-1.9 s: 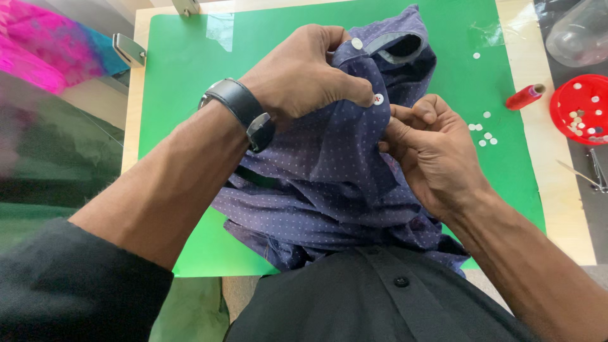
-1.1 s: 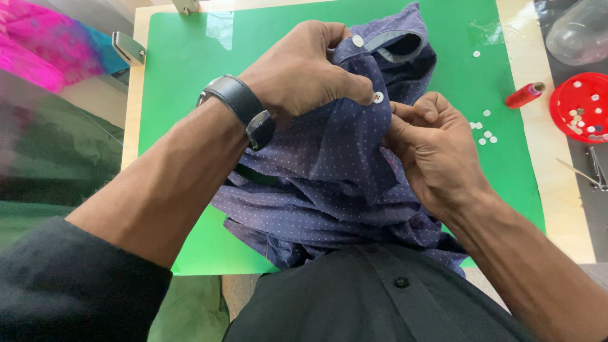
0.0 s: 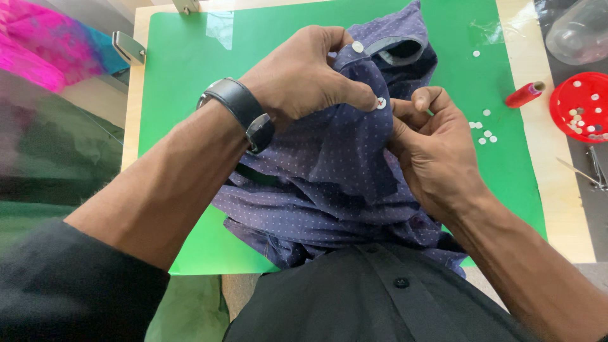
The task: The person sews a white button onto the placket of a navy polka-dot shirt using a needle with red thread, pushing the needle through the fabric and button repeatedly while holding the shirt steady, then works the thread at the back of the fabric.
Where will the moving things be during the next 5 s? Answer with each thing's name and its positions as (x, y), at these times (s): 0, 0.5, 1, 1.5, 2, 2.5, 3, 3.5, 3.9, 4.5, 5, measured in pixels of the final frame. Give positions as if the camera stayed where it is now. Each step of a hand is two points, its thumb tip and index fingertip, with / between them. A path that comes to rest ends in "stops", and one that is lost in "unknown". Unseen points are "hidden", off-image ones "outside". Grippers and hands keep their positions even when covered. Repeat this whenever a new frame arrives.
white button with red stitches: (381, 103) (378, 107) (382, 106) (382, 107) (382, 103) (378, 105) (359, 88) (370, 87) (374, 90) (365, 83) (371, 86)
sewing needle with red thread: hidden hidden hidden hidden hidden (442, 89) (397, 132) (390, 107) (386, 87) (463, 63) (392, 77)
left hand: (373, 103)/(364, 65) (369, 109)/(340, 58) (369, 106)/(351, 62) (374, 72)/(343, 93) (381, 101)/(370, 77) (372, 104)/(363, 71) (351, 88)/(328, 46) (359, 86)/(333, 49) (362, 87)/(339, 48) (358, 81)/(331, 43) (361, 84)/(336, 42)
right hand: (389, 113)/(414, 104) (412, 120)/(412, 110) (384, 107)/(385, 106) (384, 108)/(383, 108) (386, 103)/(386, 106) (427, 87)/(416, 92) (404, 130)/(392, 144) (390, 102)/(382, 100) (378, 102)/(378, 103) (457, 80)/(439, 74) (384, 94)/(376, 103)

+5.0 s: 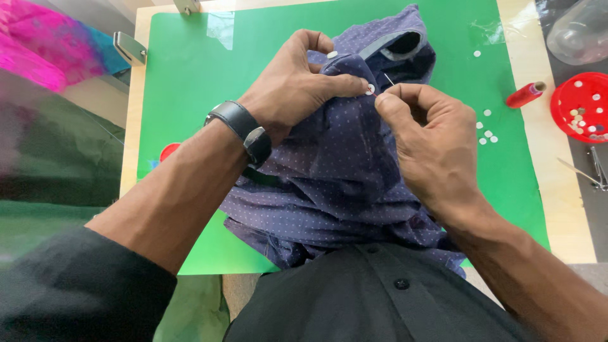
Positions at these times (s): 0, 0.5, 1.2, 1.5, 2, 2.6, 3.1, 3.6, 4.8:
white button with red stitches: (370, 89) (374, 90) (375, 100) (374, 91) (372, 89) (376, 95) (379, 96) stops
sewing needle with red thread: (389, 81) (396, 92) (401, 93) (435, 70) (444, 76) (381, 108) stops
left hand: (360, 87)/(335, 47) (364, 89)/(331, 50) (371, 98)/(336, 51) (369, 87)/(342, 58) (363, 86)/(338, 56) (367, 90)/(341, 54) (370, 96)/(343, 54) (373, 97)/(343, 54) (378, 103)/(352, 52)
right hand: (382, 97)/(374, 106) (400, 105)/(390, 117) (396, 114)/(389, 119) (440, 88)/(415, 83) (433, 92)/(425, 89) (388, 118)/(389, 127) (391, 113)/(390, 125) (389, 111)/(390, 123) (388, 101)/(383, 114)

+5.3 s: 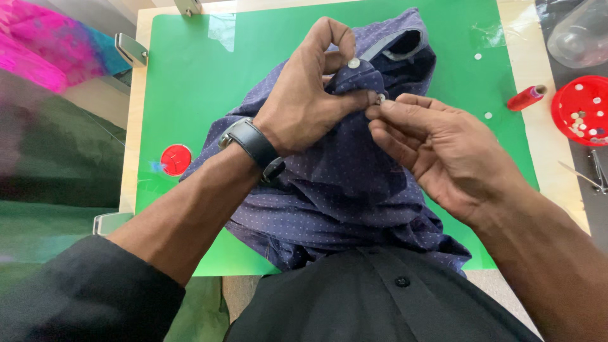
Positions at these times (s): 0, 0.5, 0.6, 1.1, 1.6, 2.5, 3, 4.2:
sewing needle with red thread: (381, 102) (398, 97) (401, 96) (415, 92) (468, 63) hidden hidden hidden
right hand: (397, 99)/(391, 101) (405, 91)/(389, 99) (399, 85)/(379, 97) (429, 81)/(425, 91) (461, 68)/(455, 84) (389, 112)/(365, 109) (410, 107)/(394, 115) (398, 123)/(386, 120)

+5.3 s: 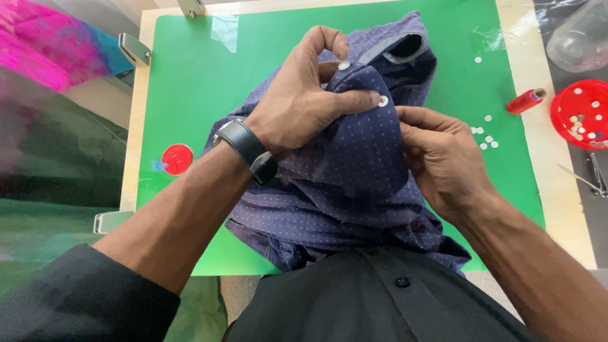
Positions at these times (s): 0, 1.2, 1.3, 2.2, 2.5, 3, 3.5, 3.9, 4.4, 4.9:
left hand: (373, 101)/(342, 56) (372, 102)/(342, 57) (373, 103)/(343, 56) (372, 101)/(344, 52) (372, 101)/(344, 54) (373, 101)/(344, 53) (373, 101)/(344, 53) (373, 100)/(343, 53) (373, 101)/(344, 54) (376, 106)/(353, 49)

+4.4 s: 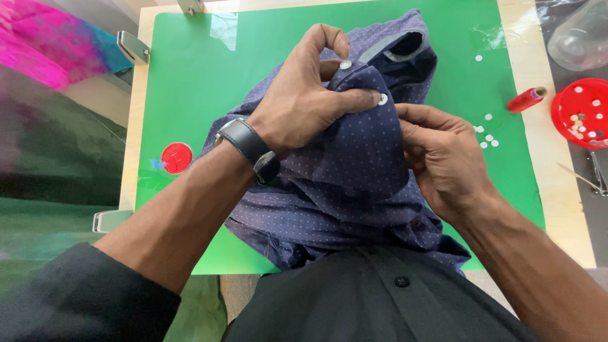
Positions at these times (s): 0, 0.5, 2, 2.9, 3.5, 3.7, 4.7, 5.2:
white button with red stitches: (383, 99) (384, 104) (387, 106) (387, 107) (391, 108) (391, 104) (386, 109) (386, 111)
left hand: (373, 101)/(344, 54) (377, 106)/(354, 48) (377, 110)/(357, 57) (380, 109)/(366, 47) (385, 111)/(369, 47) (378, 111)/(373, 53) (376, 114)/(358, 52) (372, 114)/(355, 52)
right hand: (395, 120)/(379, 114) (398, 121)/(388, 113) (396, 120)/(383, 116) (400, 119)/(388, 114) (395, 117)/(387, 109) (399, 116)/(387, 110) (407, 114)/(396, 96) (390, 113)/(393, 117)

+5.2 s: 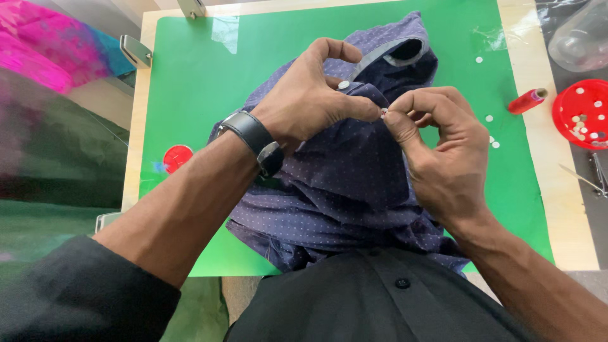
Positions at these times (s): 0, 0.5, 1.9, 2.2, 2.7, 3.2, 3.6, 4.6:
white button with red stitches: (384, 113) (382, 115) (372, 100) (371, 96) (368, 94) (377, 99) (377, 105) (370, 96)
left hand: (370, 117)/(352, 55) (371, 118)/(351, 57) (362, 107)/(334, 55) (361, 100)/(335, 51) (359, 101)/(330, 52) (367, 106)/(339, 52) (368, 107)/(339, 58) (364, 100)/(330, 57)
right hand: (387, 116)/(391, 120) (389, 115)/(391, 109) (374, 110)/(373, 116) (375, 116)/(366, 126) (382, 105)/(379, 114) (380, 107)/(405, 125) (385, 109)/(379, 123) (390, 99)/(385, 104)

